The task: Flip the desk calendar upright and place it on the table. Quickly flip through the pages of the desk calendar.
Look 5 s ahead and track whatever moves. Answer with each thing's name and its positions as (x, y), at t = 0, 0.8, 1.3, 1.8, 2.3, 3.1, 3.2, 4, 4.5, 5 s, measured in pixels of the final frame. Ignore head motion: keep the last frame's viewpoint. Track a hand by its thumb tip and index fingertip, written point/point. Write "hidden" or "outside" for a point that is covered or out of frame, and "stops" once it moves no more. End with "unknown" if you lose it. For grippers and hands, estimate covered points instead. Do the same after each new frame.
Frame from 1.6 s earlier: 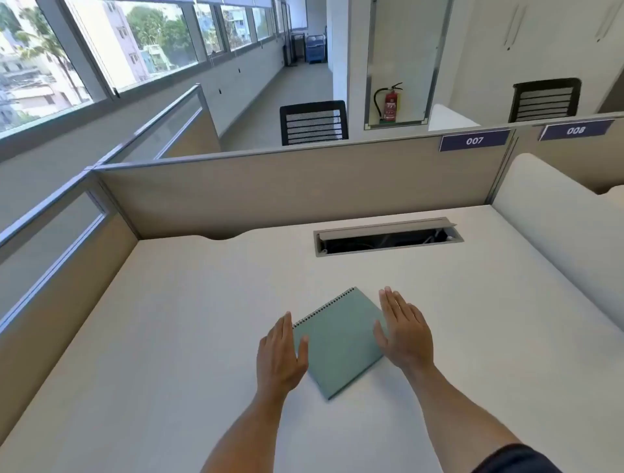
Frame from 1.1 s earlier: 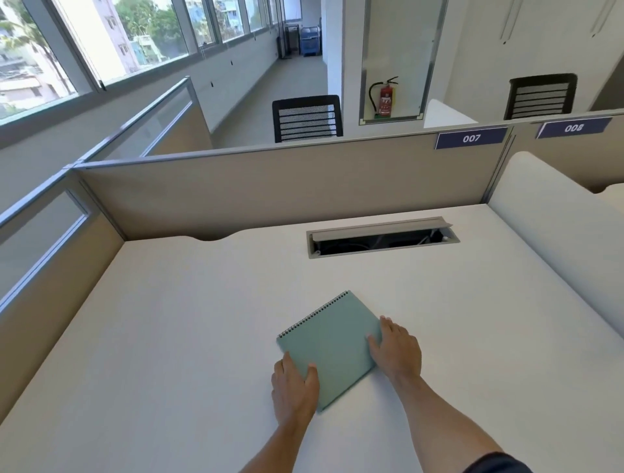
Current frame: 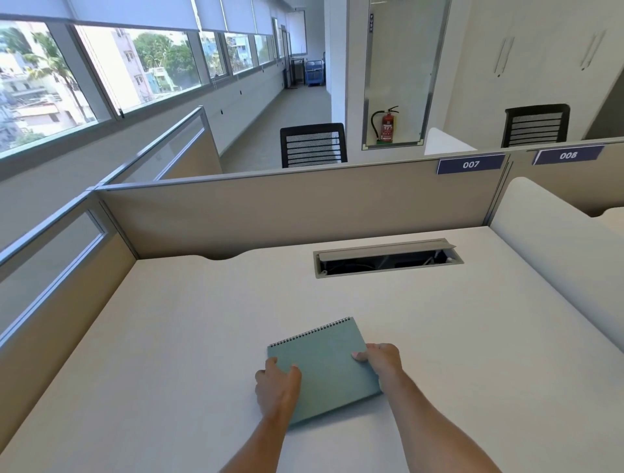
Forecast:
green spiral-bound desk calendar: (325, 370) (280, 313) (273, 298) (269, 300) (268, 292) (273, 276) (273, 276) (270, 281) (270, 285) (269, 287)
left hand: (292, 370)/(275, 361) (265, 285)/(254, 297) (263, 267)/(263, 286) (248, 289)/(257, 294) (252, 272)/(262, 273) (244, 273)/(240, 256) (246, 275)/(238, 254) (227, 258)/(227, 258) (229, 272)/(228, 274) (229, 274)/(210, 267)
right hand: (353, 364)/(362, 365) (297, 307)/(309, 304) (278, 316)/(286, 310) (257, 353)/(263, 353) (307, 291)/(318, 270) (305, 265)/(304, 260) (305, 264)/(306, 260) (308, 247)/(307, 262) (308, 252)/(310, 271) (319, 268)/(310, 279)

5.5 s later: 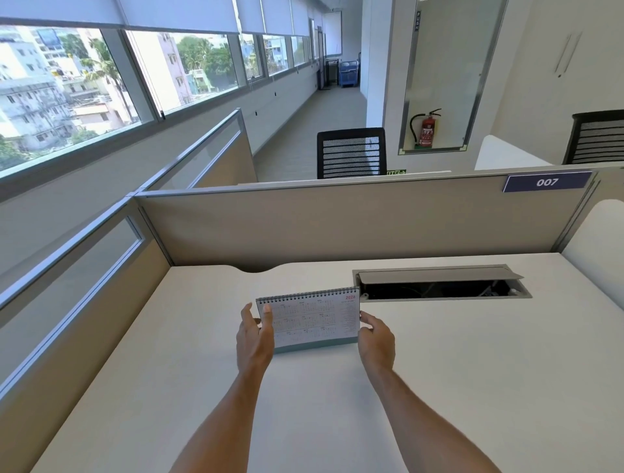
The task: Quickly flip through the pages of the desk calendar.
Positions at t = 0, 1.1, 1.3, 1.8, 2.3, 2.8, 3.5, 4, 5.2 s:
left hand: (265, 306)/(251, 304) (260, 310)/(257, 314) (258, 311)/(255, 317) (228, 311)/(246, 309) (248, 304)/(263, 299) (252, 307)/(264, 304) (254, 318)/(264, 325) (251, 321)/(261, 328) (227, 330)/(240, 332)
right hand: (365, 333)/(358, 313) (361, 336)/(365, 320) (354, 333)/(360, 337) (357, 301)/(347, 305) (366, 255)/(344, 260) (362, 315)/(361, 308) (355, 330)/(358, 316) (351, 338)/(359, 320) (357, 331)/(365, 342)

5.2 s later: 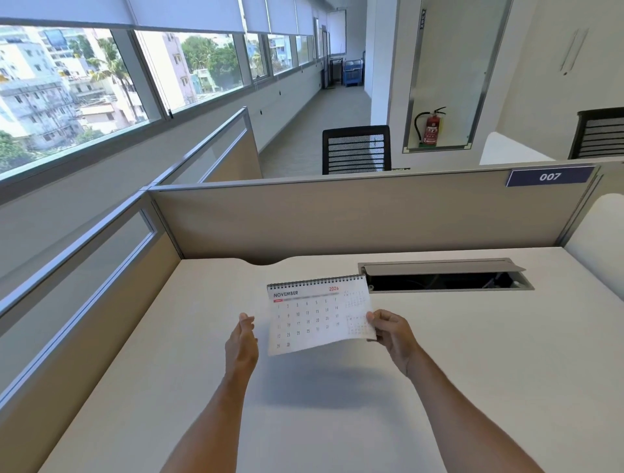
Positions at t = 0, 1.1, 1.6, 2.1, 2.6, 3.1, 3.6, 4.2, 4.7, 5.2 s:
left hand: (240, 315)/(252, 319) (259, 307)/(277, 314) (264, 306)/(276, 309) (259, 308)/(272, 316) (265, 330)/(274, 336) (260, 320)/(257, 298) (267, 320)/(267, 289) (275, 321)/(273, 301) (280, 309)/(273, 302) (277, 315)/(274, 309)
right hand: (364, 316)/(372, 327) (361, 314)/(359, 299) (363, 317)/(359, 307) (364, 314)/(362, 308) (365, 315)/(366, 328) (364, 265)/(358, 278) (364, 252)/(357, 263) (373, 280)/(374, 281) (351, 274)/(356, 269) (355, 265)/(364, 270)

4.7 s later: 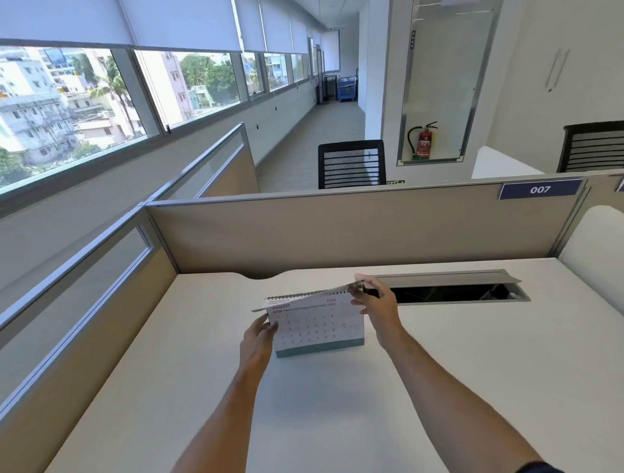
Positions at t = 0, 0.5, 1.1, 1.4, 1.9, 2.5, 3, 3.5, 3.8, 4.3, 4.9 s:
left hand: (278, 325)/(271, 317) (275, 331)/(272, 324) (270, 339)/(272, 341) (266, 335)/(270, 348) (268, 333)/(271, 344) (269, 333)/(274, 344) (269, 334)/(274, 344) (273, 338)/(275, 342) (268, 342)/(276, 341) (267, 340)/(276, 337) (245, 324)/(270, 332)
right hand: (349, 288)/(354, 283) (352, 279)/(361, 284) (361, 300)/(364, 295) (368, 325)/(367, 337) (371, 333)/(366, 329) (369, 340)/(373, 339) (364, 348)/(371, 347) (366, 345)/(369, 356) (370, 342)/(366, 348) (373, 338)/(362, 337) (354, 326)/(350, 312)

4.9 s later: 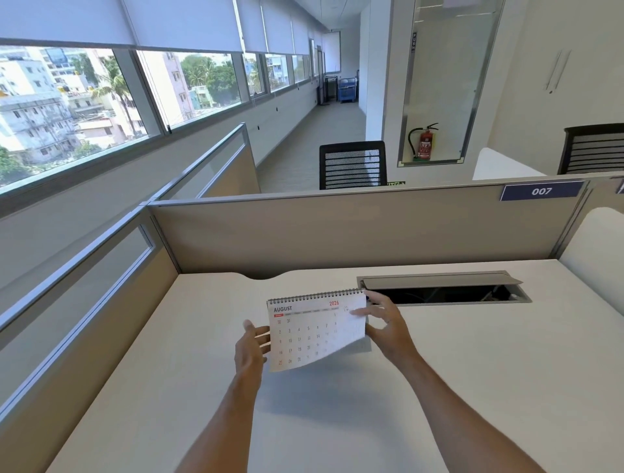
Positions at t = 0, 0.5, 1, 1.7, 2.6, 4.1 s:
left hand: (247, 323)/(272, 332) (249, 320)/(263, 325) (254, 320)/(269, 326) (273, 340)/(275, 343) (270, 343)/(275, 353) (273, 338)/(274, 353)
right hand: (356, 326)/(352, 313) (358, 271)/(366, 261) (358, 298)/(360, 297) (359, 305)/(363, 293) (371, 341)/(371, 336) (367, 337)/(377, 352)

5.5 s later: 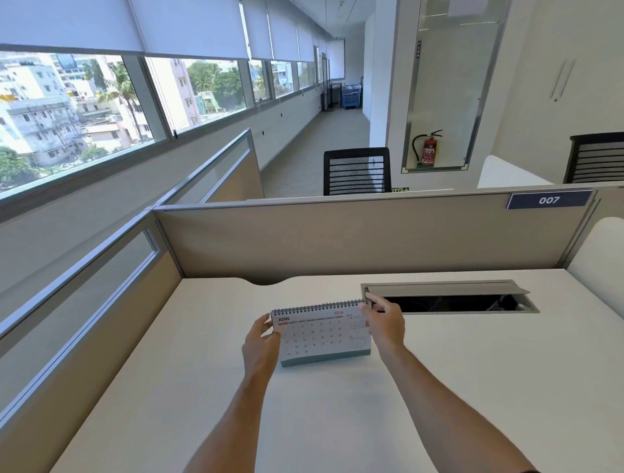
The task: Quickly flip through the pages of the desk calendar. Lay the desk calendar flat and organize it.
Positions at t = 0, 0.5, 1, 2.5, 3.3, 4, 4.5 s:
left hand: (276, 328)/(270, 314) (275, 331)/(275, 319) (306, 356)/(313, 351) (276, 315)/(278, 315) (279, 305)/(286, 311) (281, 302)/(283, 310) (288, 305)/(281, 306)
right hand: (363, 305)/(366, 294) (348, 309)/(368, 291) (305, 327)/(321, 332) (358, 289)/(370, 301) (364, 291)/(360, 295) (364, 287)/(367, 301) (365, 288)/(366, 304)

